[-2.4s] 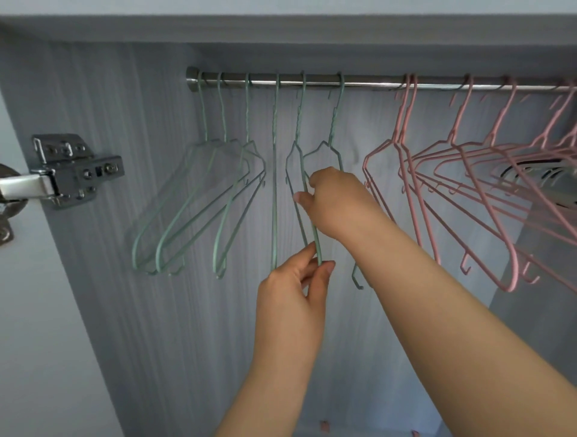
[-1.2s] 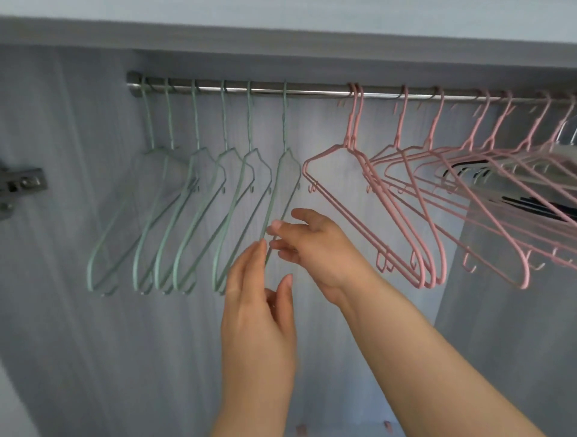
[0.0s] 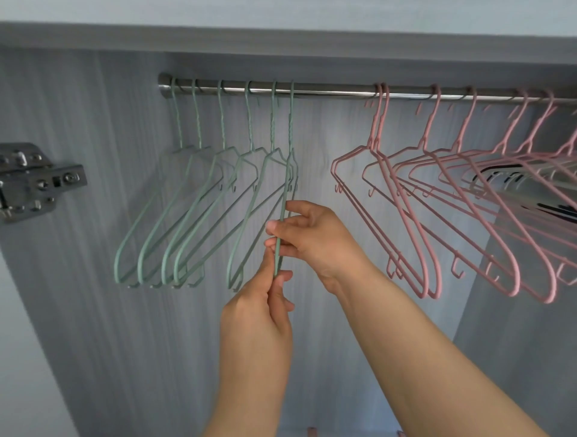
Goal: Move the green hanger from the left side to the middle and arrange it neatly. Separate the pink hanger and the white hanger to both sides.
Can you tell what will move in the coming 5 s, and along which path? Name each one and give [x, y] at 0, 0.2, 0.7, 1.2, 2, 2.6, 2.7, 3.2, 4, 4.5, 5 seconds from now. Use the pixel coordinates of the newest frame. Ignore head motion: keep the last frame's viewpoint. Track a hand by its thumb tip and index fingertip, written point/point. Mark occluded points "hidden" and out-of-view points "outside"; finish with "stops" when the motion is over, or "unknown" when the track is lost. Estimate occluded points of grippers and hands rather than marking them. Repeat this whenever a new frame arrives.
green wire hanger: [287, 200] [291, 201] [302, 201] [307, 207] stops
pink wire hanger: [379, 205] [379, 205] [379, 205] [379, 205] [356, 199] [335, 203] [337, 203] [329, 207] stops
pink wire hanger: [391, 205] [391, 205] [391, 205] [389, 206] [391, 211] [375, 208] [375, 208] [371, 200] [360, 209] [341, 207] [341, 207]
pink wire hanger: [437, 207] [437, 207] [437, 207] [437, 207] [437, 207] [437, 207] [437, 207] [437, 207] [434, 197] [426, 201] [406, 204]
left hand: [276, 278]/[276, 233] [286, 277]/[288, 235] [295, 274]/[295, 230] [403, 282]/[386, 238] [376, 274]/[382, 276] [362, 278]/[362, 264] [362, 284]/[345, 247] [397, 264]/[401, 261] [387, 279]/[375, 240] [544, 310]/[524, 273] [448, 288]/[479, 272]
right hand: [266, 224]/[282, 201] [276, 224]/[288, 201] [287, 220]/[301, 200] [387, 191]/[393, 170] [365, 195]/[368, 204] [346, 171]/[365, 159] [370, 178]/[401, 147] [378, 190]/[360, 181] [440, 169]/[436, 145] [484, 230]/[465, 227] [429, 210]/[421, 210]

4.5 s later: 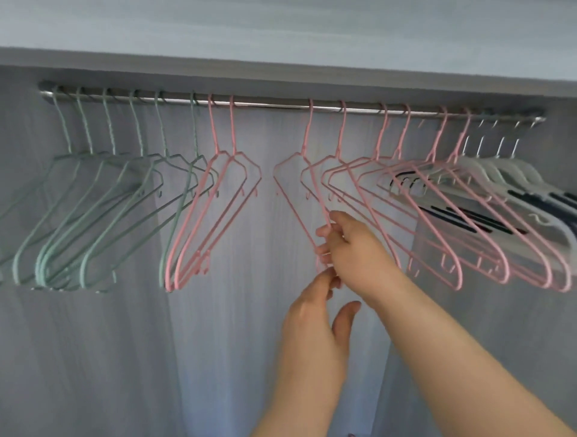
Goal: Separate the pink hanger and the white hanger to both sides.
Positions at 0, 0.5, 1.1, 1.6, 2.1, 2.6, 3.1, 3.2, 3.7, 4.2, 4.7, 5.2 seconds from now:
pink wire hanger: [307, 203] [276, 207] [265, 212] [252, 211] stops
pink wire hanger: [350, 207] [350, 207] [350, 207] [345, 208] [327, 204] [306, 209] [299, 209] [296, 210] [307, 212] stops
pink wire hanger: [395, 213] [395, 213] [395, 213] [395, 213] [395, 213] [395, 213] [395, 213] [395, 213] [395, 213] [367, 211] [329, 211] [327, 214]
pink wire hanger: [424, 212] [424, 212] [424, 212] [424, 212] [424, 212] [424, 212] [424, 212] [424, 212] [424, 212] [424, 212] [424, 212] [403, 210]
left hand: [357, 296]/[346, 264] [283, 280]/[293, 263] [267, 290]/[265, 270] [383, 284]/[368, 256] [352, 276]/[355, 262] [327, 287]/[333, 272] [314, 285]/[322, 272] [312, 282]/[319, 269] [363, 294]/[326, 253] [405, 291]/[406, 272] [360, 290]/[363, 288] [351, 302]/[351, 282]
right hand: [328, 227]/[321, 225] [280, 210]/[269, 209] [285, 199]/[287, 181] [350, 220]/[341, 215] [323, 208]/[315, 213] [300, 215]/[291, 209] [292, 216]/[284, 206] [289, 215]/[281, 206] [418, 200]/[420, 168] [378, 220]/[366, 214] [332, 215]/[332, 208] [419, 221]/[413, 211]

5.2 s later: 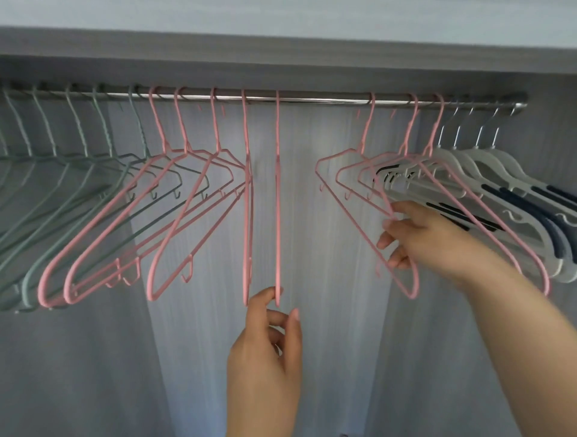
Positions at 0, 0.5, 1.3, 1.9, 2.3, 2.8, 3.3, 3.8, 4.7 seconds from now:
pink wire hanger: [278, 216] [293, 215] stops
pink wire hanger: [370, 209] [320, 211] [351, 217] stops
pink wire hanger: [431, 212] [431, 212] [418, 209] [422, 211] [383, 207] [374, 210] [400, 219] stops
pink wire hanger: [455, 214] [455, 214] [455, 214] [455, 214] [455, 214] [455, 214] [474, 205] [459, 205] [410, 209]
left hand: [300, 316]/[295, 295] [315, 325]/[285, 281] [417, 314]/[417, 292] [480, 304]/[474, 273] [426, 291]/[434, 280] [402, 291]/[424, 279] [448, 329]/[403, 308] [539, 279]/[527, 255] [438, 277]/[442, 263]
right hand: [383, 222]/[379, 210] [335, 209]/[323, 219] [405, 209]/[396, 197] [447, 222]/[432, 224] [386, 219]/[379, 215] [370, 221]/[358, 210] [511, 227]/[509, 191] [519, 229]/[513, 209] [385, 222]/[379, 202]

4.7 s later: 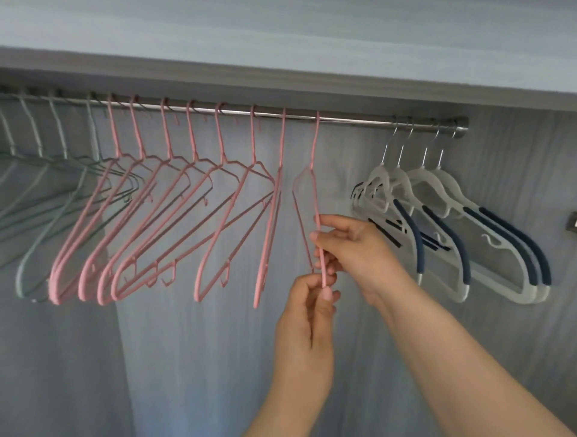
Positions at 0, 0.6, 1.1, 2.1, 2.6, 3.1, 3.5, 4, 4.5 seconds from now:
pink wire hanger: [311, 221] [275, 225] stops
white hanger with navy pads: [389, 216] [392, 220] [389, 225] [363, 227] stops
white hanger with navy pads: [417, 223] [417, 223] [417, 223] [410, 224] [398, 221] [371, 221] [384, 222] stops
white hanger with navy pads: [455, 225] [455, 225] [455, 225] [455, 225] [455, 225] [455, 225] [455, 225] [442, 228] [426, 227]
left hand: [332, 289]/[344, 276] [373, 328]/[335, 294] [415, 290]/[408, 262] [383, 300]/[363, 268] [450, 299]/[437, 271] [408, 293]/[406, 259] [415, 295]/[416, 260] [430, 331]/[422, 315] [460, 301]/[453, 271]
right hand: [310, 234]/[311, 214] [392, 198]/[393, 173] [391, 243]/[393, 236] [425, 194]/[427, 178] [415, 243]/[408, 237] [384, 229]/[380, 225] [397, 231]/[399, 225] [454, 219]/[448, 219] [418, 223]/[417, 208]

